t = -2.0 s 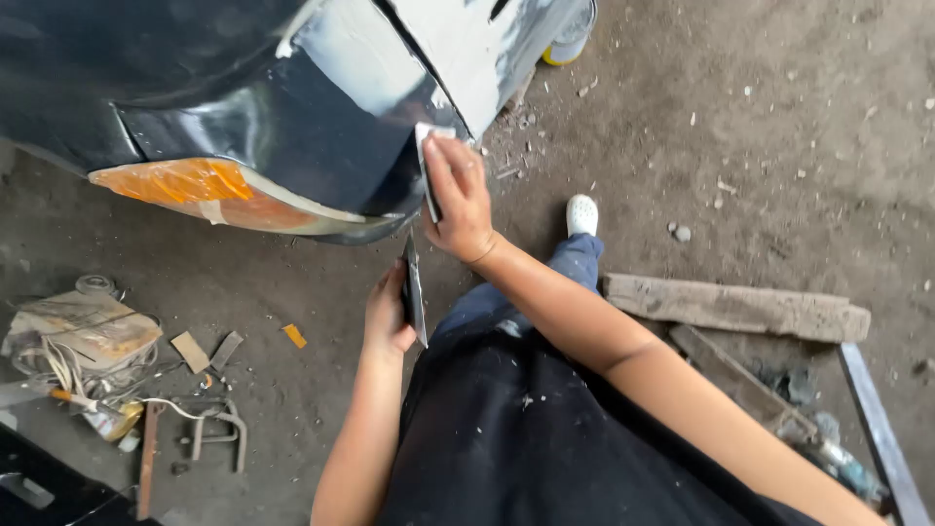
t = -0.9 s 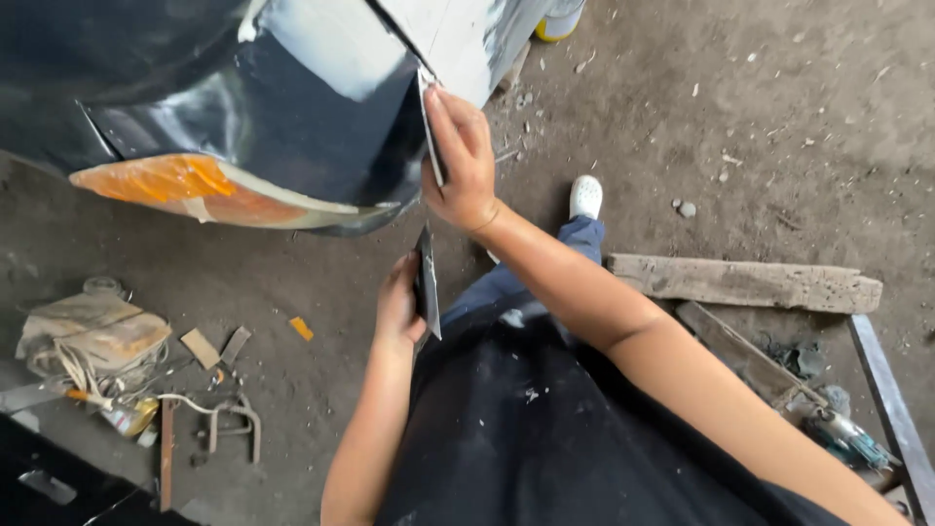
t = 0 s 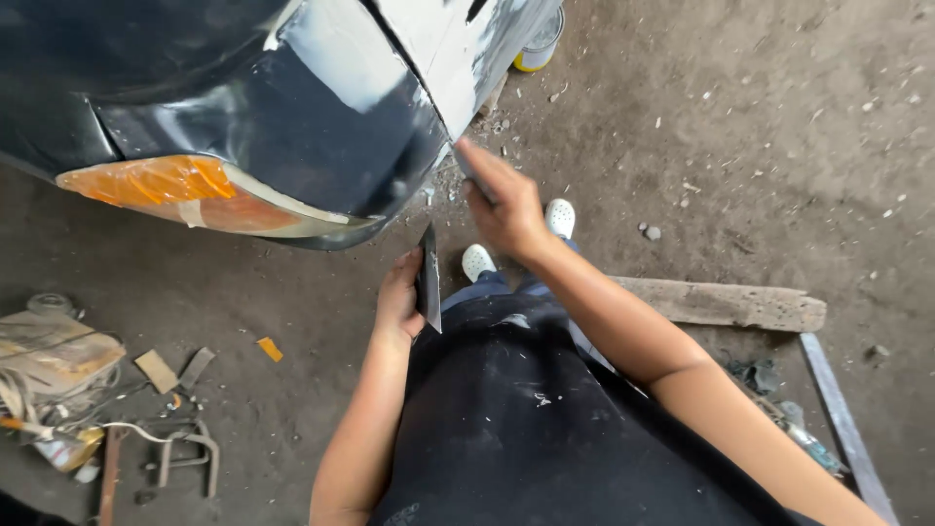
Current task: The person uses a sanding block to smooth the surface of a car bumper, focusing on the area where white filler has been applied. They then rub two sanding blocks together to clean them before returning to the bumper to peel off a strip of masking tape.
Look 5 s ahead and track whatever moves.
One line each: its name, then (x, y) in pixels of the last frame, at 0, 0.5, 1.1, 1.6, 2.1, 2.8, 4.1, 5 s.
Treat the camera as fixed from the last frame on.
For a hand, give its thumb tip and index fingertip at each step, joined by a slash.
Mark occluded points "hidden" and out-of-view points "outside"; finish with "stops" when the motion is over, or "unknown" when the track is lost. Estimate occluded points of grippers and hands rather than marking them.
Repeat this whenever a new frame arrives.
flat metal filler spreader: (431, 278) (440, 278) (436, 279) (441, 279) (445, 280) (450, 281) (466, 237) (466, 237)
flat metal filler spreader: (470, 169) (445, 134) (464, 149) (451, 156) (460, 157) (487, 158) (478, 172) (476, 172)
left hand: (414, 250)/(427, 255) (423, 250)/(440, 252) (415, 252)/(431, 253) (419, 253)/(432, 256) (421, 256)/(437, 255) (427, 257)/(441, 256) (463, 213)/(441, 163) (461, 218)/(444, 165)
right hand: (471, 185)/(459, 144) (454, 146)/(429, 107) (468, 157)/(444, 120) (456, 158)/(434, 123) (466, 168)/(444, 137) (500, 170)/(485, 146) (482, 182)/(471, 162) (484, 179)/(472, 162)

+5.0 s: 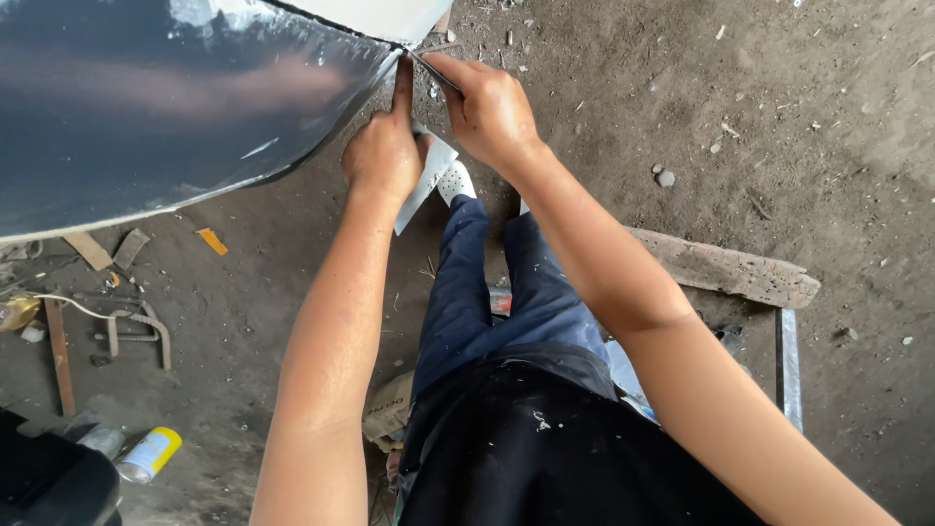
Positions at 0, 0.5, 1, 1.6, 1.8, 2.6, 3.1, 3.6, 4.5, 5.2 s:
flat metal filler spreader: (428, 172) (427, 176) (428, 199) hidden hidden hidden hidden hidden (384, 194) (395, 191)
flat metal filler spreader: (437, 75) (433, 64) (486, 68) (399, 70) (399, 64) (413, 64) (410, 60) (415, 58) (423, 87) (417, 62)
left hand: (424, 143)/(396, 56) (426, 141)/(397, 54) (433, 163)/(413, 127) unknown
right hand: (450, 88)/(429, 56) (445, 85)/(425, 50) (481, 85)/(488, 43) (394, 77)/(416, 49) (393, 80)/(415, 51) (407, 85)/(429, 54) (406, 76)/(427, 48) (410, 77)/(429, 44) (418, 103)/(438, 77) (411, 82)/(426, 50)

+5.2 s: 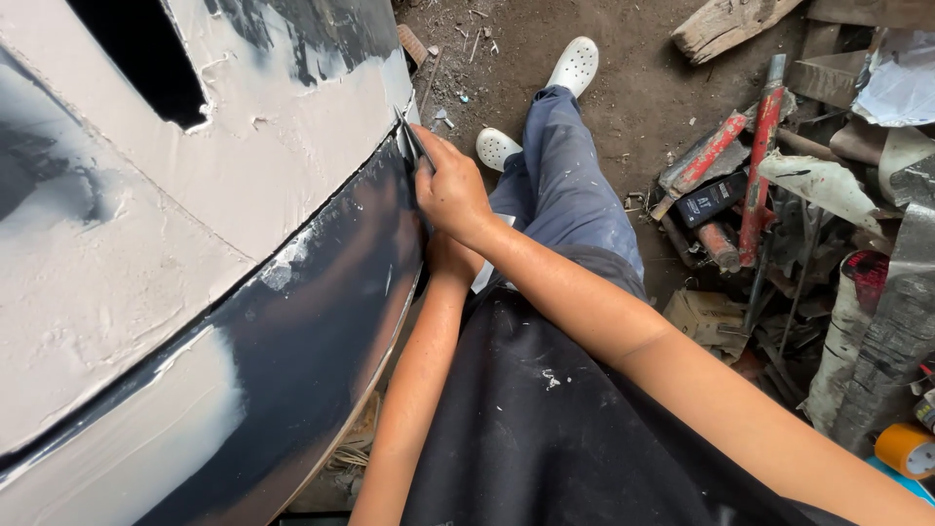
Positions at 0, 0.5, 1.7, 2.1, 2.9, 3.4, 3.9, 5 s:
flat metal filler spreader: (484, 272) (482, 274) (490, 244) (492, 254) (481, 280) (486, 265) (484, 267) hidden
flat metal filler spreader: (415, 142) (423, 143) (415, 125) (414, 124) (423, 170) (415, 123) (421, 129) (421, 155)
right hand: (424, 164)/(414, 124) (428, 158)/(421, 119) (428, 132)/(416, 103) (426, 144)/(410, 111) (435, 186)/(428, 148) (426, 143)/(412, 103) (430, 149)/(419, 113) (428, 168)/(424, 135)

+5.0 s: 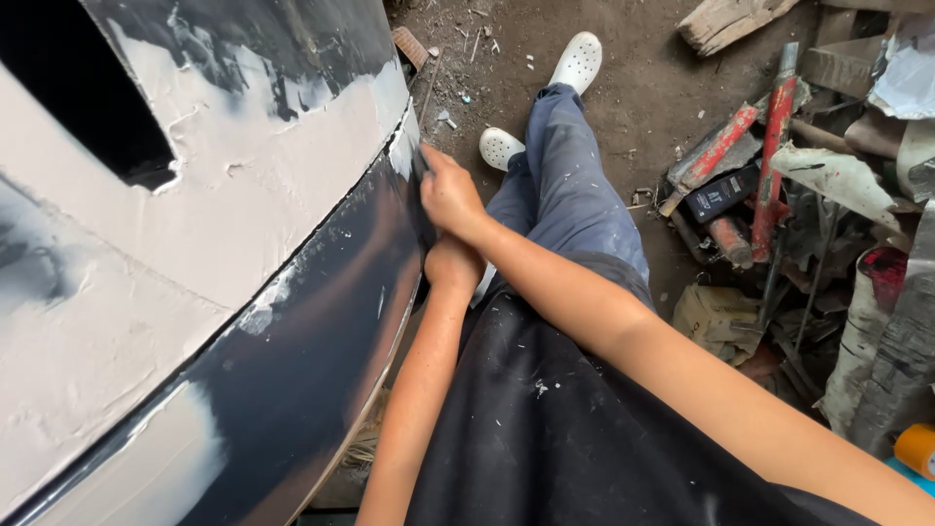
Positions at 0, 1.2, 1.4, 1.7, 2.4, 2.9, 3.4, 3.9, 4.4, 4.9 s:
flat metal filler spreader: (421, 162) (408, 121) (403, 121) (402, 120) (407, 122) (404, 115) (403, 103) (410, 117) (400, 105) (400, 94)
left hand: (475, 243)/(467, 239) (482, 250)/(458, 224) stops
right hand: (429, 175)/(423, 142) (412, 132)/(407, 113) (406, 132)/(403, 112) (407, 135)/(398, 112) (411, 134)/(404, 111) (408, 127)/(398, 108) (409, 114)/(397, 95) (415, 128)/(410, 102) (404, 116)/(390, 94) (408, 108)/(392, 82)

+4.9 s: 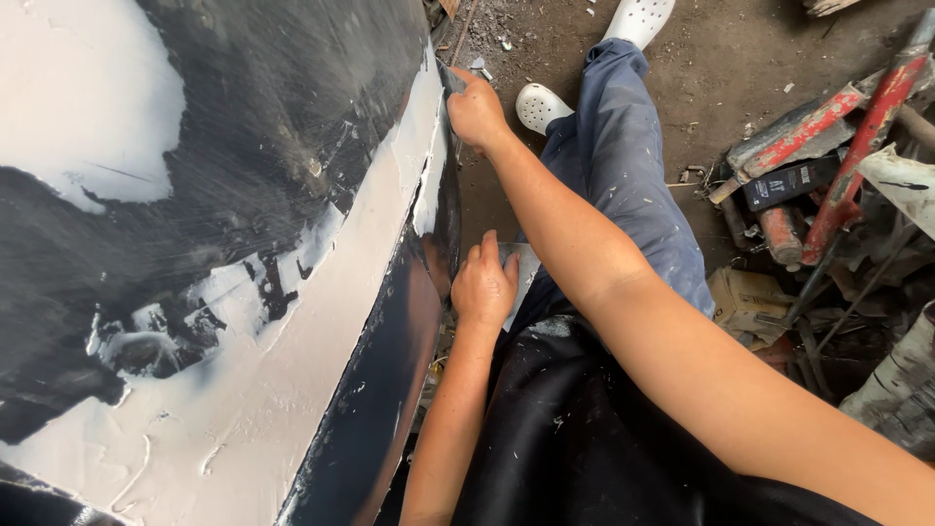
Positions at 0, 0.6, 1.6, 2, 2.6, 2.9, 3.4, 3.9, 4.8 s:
flat metal filler spreader: (523, 273) (520, 269) (511, 245) (510, 247) (511, 243) (511, 250) (505, 259) (515, 221) (643, 254)
flat metal filler spreader: (450, 80) (461, 109) (486, 150) (446, 148) (458, 162) (430, 165) (507, 144) (537, 315) (671, 349)
left hand: (515, 257)/(490, 230) (511, 259)/(491, 239) (505, 256)/(492, 245) (507, 258)/(494, 247) (506, 256)/(493, 248) (508, 260)/(498, 250) (506, 262)/(494, 252) (497, 227)/(507, 187) (656, 273)/(659, 226)
right hand: (457, 97)/(443, 67) (463, 124)/(459, 93) (494, 159)/(470, 131) (462, 155)/(431, 142) (479, 176)/(447, 162) (451, 169)/(419, 161) (536, 170)/(507, 145) (534, 328)/(521, 289) (680, 353)/(680, 306)

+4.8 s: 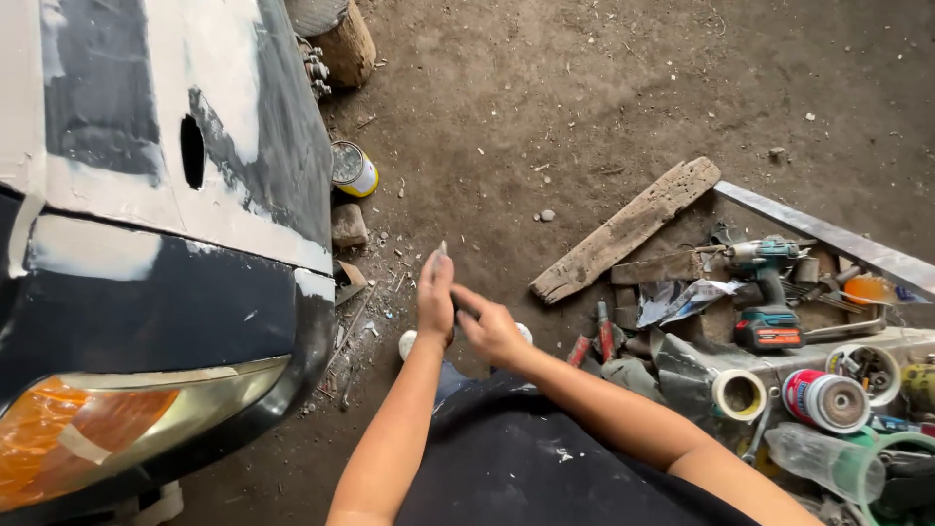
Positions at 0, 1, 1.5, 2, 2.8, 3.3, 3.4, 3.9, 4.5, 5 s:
flat metal filler spreader: (440, 263) (539, 284) (556, 319) (615, 233) (576, 247) (502, 261) (516, 236) (524, 217) (538, 214) (518, 239)
flat metal filler spreader: (463, 305) (555, 263) (558, 290) (575, 261) (550, 240) (508, 209) (513, 198) (499, 224) (512, 235) (508, 200)
left hand: (444, 265)/(447, 252) (517, 266)/(504, 257) (569, 287)/(569, 278) (540, 272)/(524, 277) (552, 259)/(565, 203) (485, 182)/(525, 183) (483, 184)/(525, 187) (478, 197)/(520, 209) (499, 192)/(524, 219) (502, 186)/(518, 206)
right hand: (467, 305)/(458, 277) (562, 292)/(550, 281) (559, 311)/(557, 309) (622, 248)/(599, 242) (589, 241)/(592, 224) (500, 274)/(512, 228) (507, 259)/(511, 234) (508, 240)/(506, 221) (520, 238)/(514, 234) (510, 251)/(507, 245)

